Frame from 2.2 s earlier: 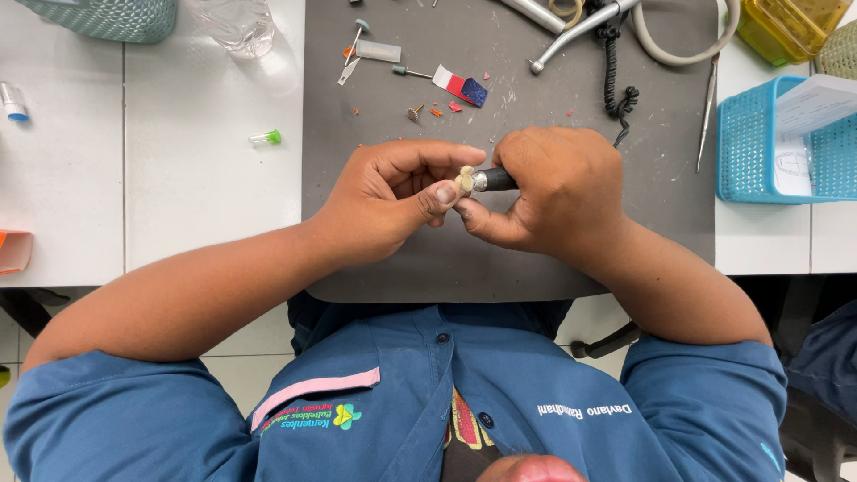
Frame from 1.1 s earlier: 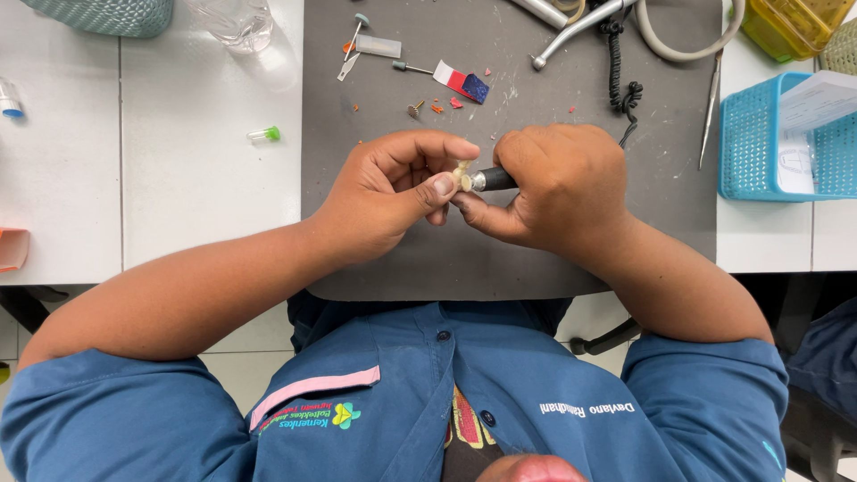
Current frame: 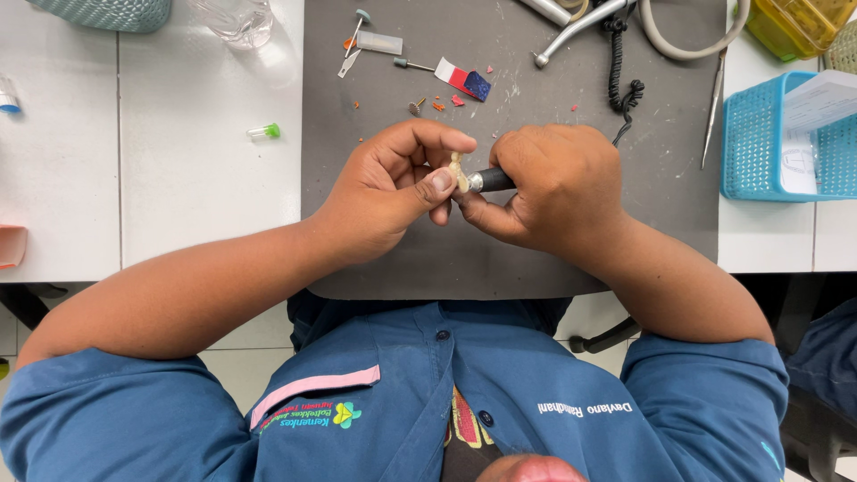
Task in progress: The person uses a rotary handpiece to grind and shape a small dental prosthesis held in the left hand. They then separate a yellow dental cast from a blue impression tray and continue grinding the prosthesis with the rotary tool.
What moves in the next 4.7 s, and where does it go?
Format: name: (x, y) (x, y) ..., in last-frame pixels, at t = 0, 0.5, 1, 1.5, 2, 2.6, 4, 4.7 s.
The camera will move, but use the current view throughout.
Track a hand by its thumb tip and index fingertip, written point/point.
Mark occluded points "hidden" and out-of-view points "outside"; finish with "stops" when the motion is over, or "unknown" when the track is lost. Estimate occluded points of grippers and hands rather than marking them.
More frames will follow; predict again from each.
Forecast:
small ivory dental bridge: (458, 173) (458, 172) (458, 175) (457, 174) (433, 169) (443, 183) (465, 204) (458, 192)
black rotary handpiece: (513, 178) (515, 173) (514, 180) (512, 181) (539, 157) (531, 177) (521, 186) (528, 173)
left hand: (449, 175)/(471, 148) (451, 178)/(468, 152) (448, 178)/(466, 154) (444, 176)/(466, 150) (417, 179)/(430, 145) (427, 190)/(430, 169) (448, 213)/(464, 183) (446, 200)/(455, 173)
right hand: (459, 187)/(510, 176) (459, 191)/(512, 173) (463, 189)/(512, 180) (462, 191)/(512, 177) (468, 174)/(527, 158) (470, 199)/(523, 185) (461, 212)/(512, 189) (457, 195)/(518, 176)

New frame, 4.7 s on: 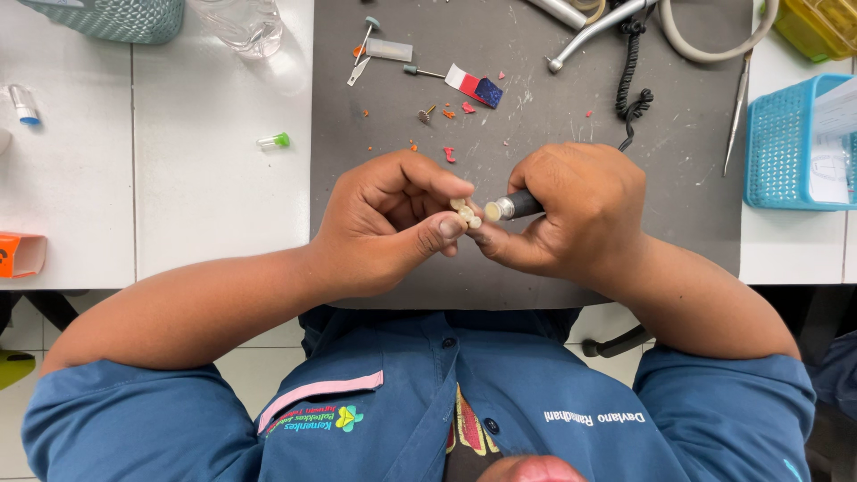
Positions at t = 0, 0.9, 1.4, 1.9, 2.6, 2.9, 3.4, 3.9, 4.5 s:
small ivory dental bridge: (466, 213) (444, 142) (420, 137) stops
black rotary handpiece: (536, 201) (576, 119) (555, 109) (550, 115) (550, 125) stops
left hand: (452, 225)/(462, 197) (437, 153)/(435, 130) (332, 35)/(322, 20) (314, 38)/(315, 11) (271, 58)/outside (261, 54)/outside outside/(225, 2) unknown
right hand: (465, 217)/(528, 198) (531, 130)/(532, 94) (520, 133)/(529, 82) (511, 130)/(522, 79) (580, 42)/(603, 2) outside (646, 8)/outside (502, 68)/(517, 3) (503, 53)/outside

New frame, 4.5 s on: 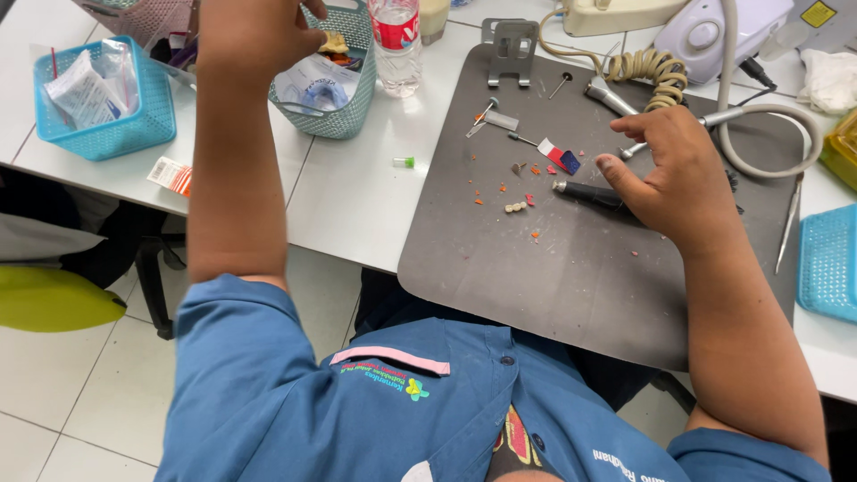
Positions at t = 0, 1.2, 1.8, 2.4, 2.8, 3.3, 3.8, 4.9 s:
yellow dental cast: (332, 43) hidden (568, 196) (570, 180) (574, 169) (574, 168) (603, 160) (571, 190)
blue dental cast: (324, 94) (324, 94) (324, 94) (324, 94) (324, 94) (330, 83) (346, 36) (550, 185)
right hand: (605, 162)/(623, 131) (616, 163)/(629, 141) (588, 194)/(562, 194) (589, 181)/(567, 165) (590, 172)/(570, 155) (588, 172)/(572, 154) (617, 163)/(599, 143) (565, 201)/(568, 165)

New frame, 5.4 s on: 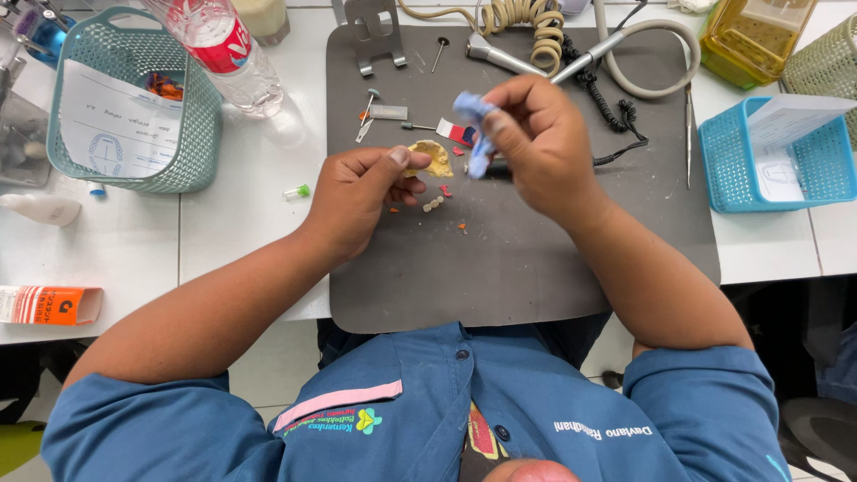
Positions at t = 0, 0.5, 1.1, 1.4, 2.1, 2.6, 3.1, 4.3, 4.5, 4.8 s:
yellow dental cast: (428, 157) (428, 147) (432, 166) (427, 152) (418, 141) (424, 157) (435, 178) (421, 180) (422, 187) (422, 192)
blue dental cast: (477, 131) (500, 141) (479, 164) (476, 158) (504, 121) hidden hidden (506, 110) stops
blue, red and white articulating paper strip: (457, 133) (457, 133) (457, 133) (457, 133) (457, 133) (467, 132) (462, 159) (457, 161) (447, 179) (439, 188)
left hand: (408, 156)/(427, 160) (412, 158)/(425, 156) (413, 174)/(446, 144) (390, 154)/(439, 134) (394, 148)/(426, 119) (407, 176)/(434, 127) (419, 198)/(449, 149) (388, 151)/(443, 162) (393, 155)/(445, 171) (431, 200)/(449, 187)
right hand: (489, 116)/(486, 102) (474, 137)/(473, 139) (455, 162)/(452, 172) (492, 149)/(459, 154) (489, 136)/(479, 116) (481, 138)/(481, 132) (471, 134)/(470, 129) (469, 165)/(458, 154) (456, 184)/(461, 166) (452, 197)/(456, 173)

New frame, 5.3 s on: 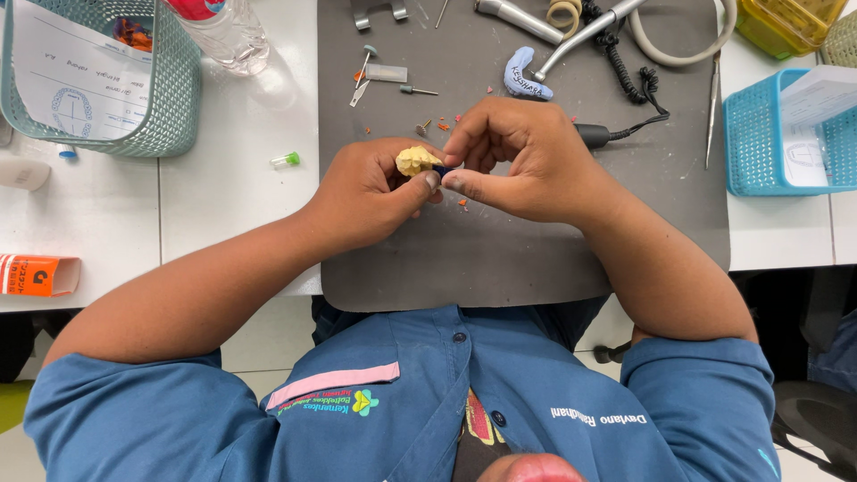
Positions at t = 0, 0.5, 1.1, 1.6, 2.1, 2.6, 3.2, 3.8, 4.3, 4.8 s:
yellow dental cast: (416, 163) (408, 160) (406, 153) (364, 116) (377, 124) (388, 127) (411, 174) (416, 186) (421, 189) (423, 187)
blue dental cast: (524, 76) (525, 88) (522, 85) (422, 150) (412, 144) (414, 143) (435, 177) (438, 188) (442, 194) (442, 196)
blue, red and white articulating paper strip: (442, 171) (459, 170) (454, 152) (410, 93) (429, 96) (435, 101) (447, 121) (440, 139) (458, 143) (465, 144)
left hand: (434, 174)/(448, 165) (428, 167)/(444, 167) (422, 154)/(440, 148) (385, 113)/(398, 91) (398, 126)/(406, 94) (408, 143)/(406, 87) (402, 210)/(407, 126) (412, 221)/(418, 145) (421, 224)/(424, 146) (426, 223)/(425, 142)
right hand: (458, 174)/(461, 150) (532, 107)/(511, 68) (534, 106)/(513, 55) (429, 191)/(427, 112) (410, 189)/(429, 121) (410, 189)/(436, 117) (428, 234)/(466, 147) (428, 247)/(464, 169) (433, 249)/(462, 172) (437, 250)/(466, 171)

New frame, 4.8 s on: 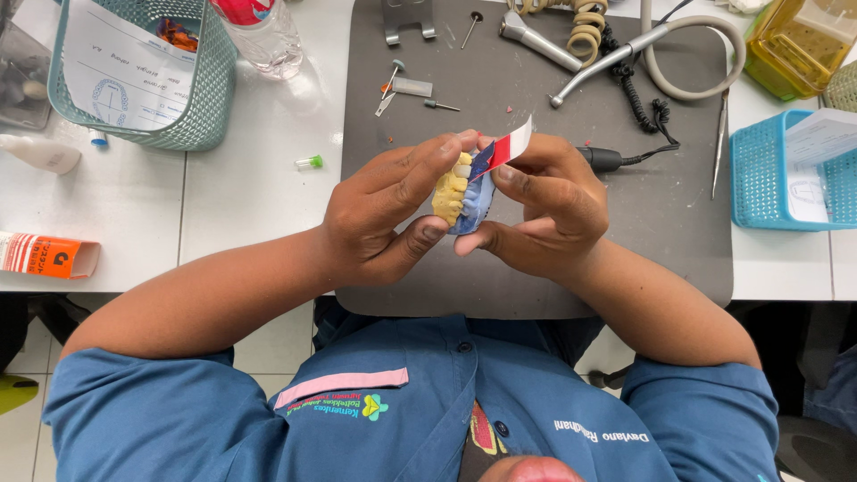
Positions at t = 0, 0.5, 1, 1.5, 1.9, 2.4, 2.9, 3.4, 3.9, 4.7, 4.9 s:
yellow dental cast: (451, 190) (453, 197) (453, 196) (449, 195) (448, 199) (447, 220) (459, 215) (456, 192) (457, 184) (476, 227) (479, 236)
blue dental cast: (475, 201) (477, 209) (476, 209) (464, 219) (453, 226) (444, 245) (449, 237) (459, 216) (462, 208) (477, 254) (475, 258)
blue, red and white articulating paper strip: (501, 151) (505, 159) (504, 156) (506, 178) (508, 204) (494, 266) (490, 267) (497, 204) (483, 192) (459, 278) (467, 284)
left hand: (450, 225)/(457, 145) (452, 234)/(461, 153) (453, 232)/(461, 155) (473, 266)/(456, 152) (468, 243)/(465, 158) (455, 261)/(467, 197) (453, 275)/(470, 200) (456, 238)/(466, 171) (457, 234)/(459, 163) (454, 268)/(470, 224) (447, 265)/(477, 233)
right hand: (456, 252)/(495, 176) (460, 261)/(499, 183) (459, 263)/(497, 181) (446, 243)/(486, 189) (453, 217)/(479, 196) (469, 234)/(497, 197) (464, 245)/(490, 183) (472, 241)/(484, 182) (475, 218)/(508, 196) (475, 268)/(514, 235) (464, 260)/(498, 203)

